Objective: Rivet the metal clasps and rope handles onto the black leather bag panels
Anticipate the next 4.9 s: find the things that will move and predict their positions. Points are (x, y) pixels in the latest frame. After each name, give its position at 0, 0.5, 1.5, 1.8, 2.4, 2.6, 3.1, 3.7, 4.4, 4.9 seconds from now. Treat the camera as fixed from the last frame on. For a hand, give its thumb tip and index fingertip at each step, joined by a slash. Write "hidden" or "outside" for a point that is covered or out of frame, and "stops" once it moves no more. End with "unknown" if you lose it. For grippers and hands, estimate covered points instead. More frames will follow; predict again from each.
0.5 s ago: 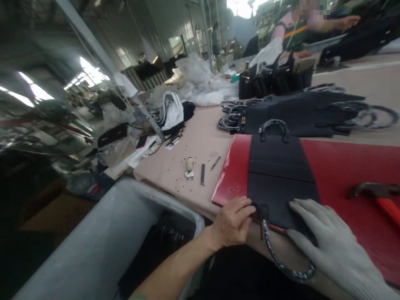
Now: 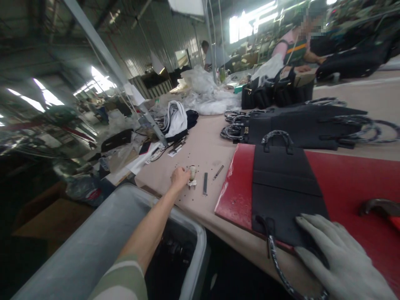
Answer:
claw hammer with red and black handle: (395, 221) (395, 221) (395, 221) (395, 221) (395, 221) (395, 221) (395, 221) (395, 221) (395, 221) outside
flat dark metal chisel: (205, 183) (204, 184) (226, 200) (226, 203) (263, 224) (262, 224) (263, 223) (265, 225) (272, 225) (278, 222)
left hand: (189, 170)/(187, 172) (208, 187)/(206, 184) (236, 203)/(233, 198) (240, 206)/(237, 200) (277, 226)/(277, 221) (277, 227)/(278, 221) (277, 226)/(279, 222) (279, 227)/(283, 224) (285, 227)/(291, 226) (285, 229)/(293, 229)
right hand: (302, 243)/(300, 222) (303, 247)/(297, 222) (304, 250)/(297, 224) (303, 250)/(296, 223) (304, 252)/(296, 223) (305, 252)/(296, 223) (306, 252)/(297, 223) (305, 251)/(297, 223) (306, 251)/(298, 223) outside

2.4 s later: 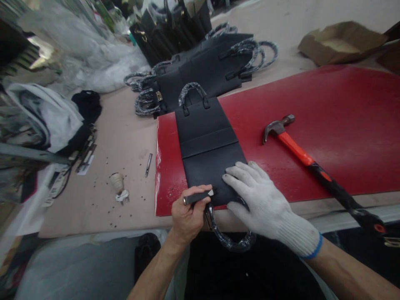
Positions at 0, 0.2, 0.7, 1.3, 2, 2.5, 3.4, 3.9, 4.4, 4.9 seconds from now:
claw hammer with red and black handle: (310, 163) (310, 163) (310, 163) (310, 163) (310, 163) (312, 164) (350, 249) (349, 257) (257, 165) (257, 160)
flat dark metal chisel: (198, 197) (198, 197) (198, 196) (200, 197) (205, 194) (210, 186) (214, 181) (216, 181) (212, 183) (209, 191)
left hand: (206, 196)/(204, 191) (207, 196)/(205, 191) (207, 195)/(206, 191) (208, 195)/(209, 192) (211, 194)/(215, 190) (213, 193)/(219, 190) stops
right hand: (234, 200)/(223, 178) (234, 200)/(223, 178) (234, 199)/(223, 178) (234, 199)/(223, 178) (234, 199)/(224, 178) (312, 174)/(318, 158) (341, 277)/(329, 267) (355, 289)/(331, 259) (245, 172)/(255, 172) (243, 167)/(255, 166)

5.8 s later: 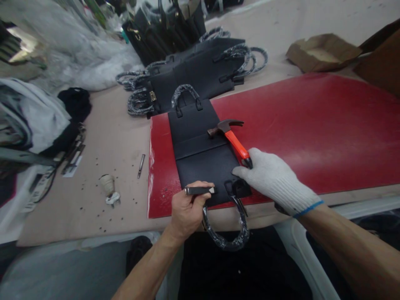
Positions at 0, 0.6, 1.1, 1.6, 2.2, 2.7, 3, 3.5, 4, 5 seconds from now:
claw hammer with red and black handle: (248, 161) (247, 160) (246, 160) (251, 160) (251, 159) (250, 158) (251, 158) (250, 159) (261, 162) (288, 167)
flat dark metal chisel: (199, 191) (203, 194) (205, 194) (209, 190) (184, 186) (201, 186) (203, 187) (206, 189) (214, 190) (215, 183)
left hand: (207, 192)/(209, 188) (209, 193)/(211, 189) (210, 193)/(213, 188) (212, 190)/(217, 188) (195, 184)/(194, 181) (208, 187)/(212, 185) (209, 188)/(213, 187) (210, 190)/(215, 187) (214, 190)/(219, 188) (215, 189)/(220, 187)
right hand: (235, 168)/(247, 165) (235, 168)/(248, 165) (235, 168)/(247, 165) (241, 160)/(248, 165) (241, 160)/(248, 164) (242, 161)/(249, 163) (241, 160)/(248, 163) (241, 161)/(248, 164) (250, 162)/(254, 167) unknown

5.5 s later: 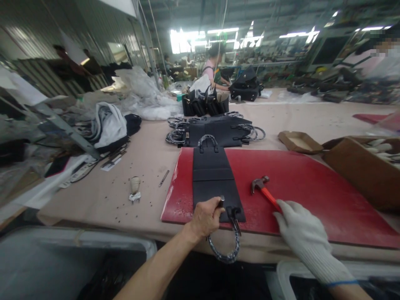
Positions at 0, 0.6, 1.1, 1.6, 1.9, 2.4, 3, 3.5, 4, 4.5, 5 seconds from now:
flat dark metal chisel: (221, 202) (194, 184) (158, 187) (153, 196) stops
thin metal hole punch: (164, 178) (164, 178) (164, 178) (168, 173) (169, 175) (211, 196) (213, 196) (213, 197) (214, 197) (215, 196) (217, 201)
left hand: (220, 208)/(223, 206) (199, 188)/(198, 186) (153, 195)/(153, 197) (169, 176)/(166, 176) (172, 174)/(171, 171) (217, 197)/(211, 197) (217, 198)/(213, 196) (217, 200)/(216, 199) (217, 200)/(217, 199) (219, 200)/(217, 199) (217, 204)/(221, 207)
right hand: (278, 209)/(277, 203) (225, 217)/(222, 199) (225, 213)/(222, 198) (225, 213)/(222, 198) (223, 216)/(221, 198) (224, 216)/(222, 199) (225, 215)/(221, 199) (225, 215)/(221, 199) (224, 215)/(222, 199) (225, 215)/(222, 199) (252, 205)/(251, 193)

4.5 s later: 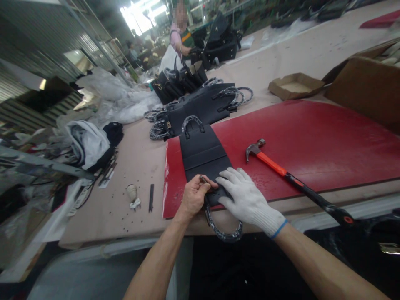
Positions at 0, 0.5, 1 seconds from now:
thin metal hole punch: (205, 181) (209, 185) (209, 188)
left hand: (212, 183)/(210, 183) (212, 188)/(217, 189) (214, 190)/(218, 192)
right hand: (223, 195)/(217, 180) (248, 177)/(245, 165) (291, 174)/(287, 169)

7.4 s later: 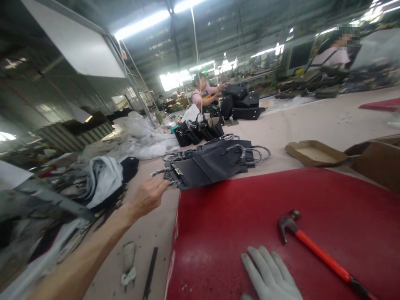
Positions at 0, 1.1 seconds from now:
black leather bag panel with rope handles: (209, 165) (228, 235)
left hand: (164, 187)/(168, 189) outside

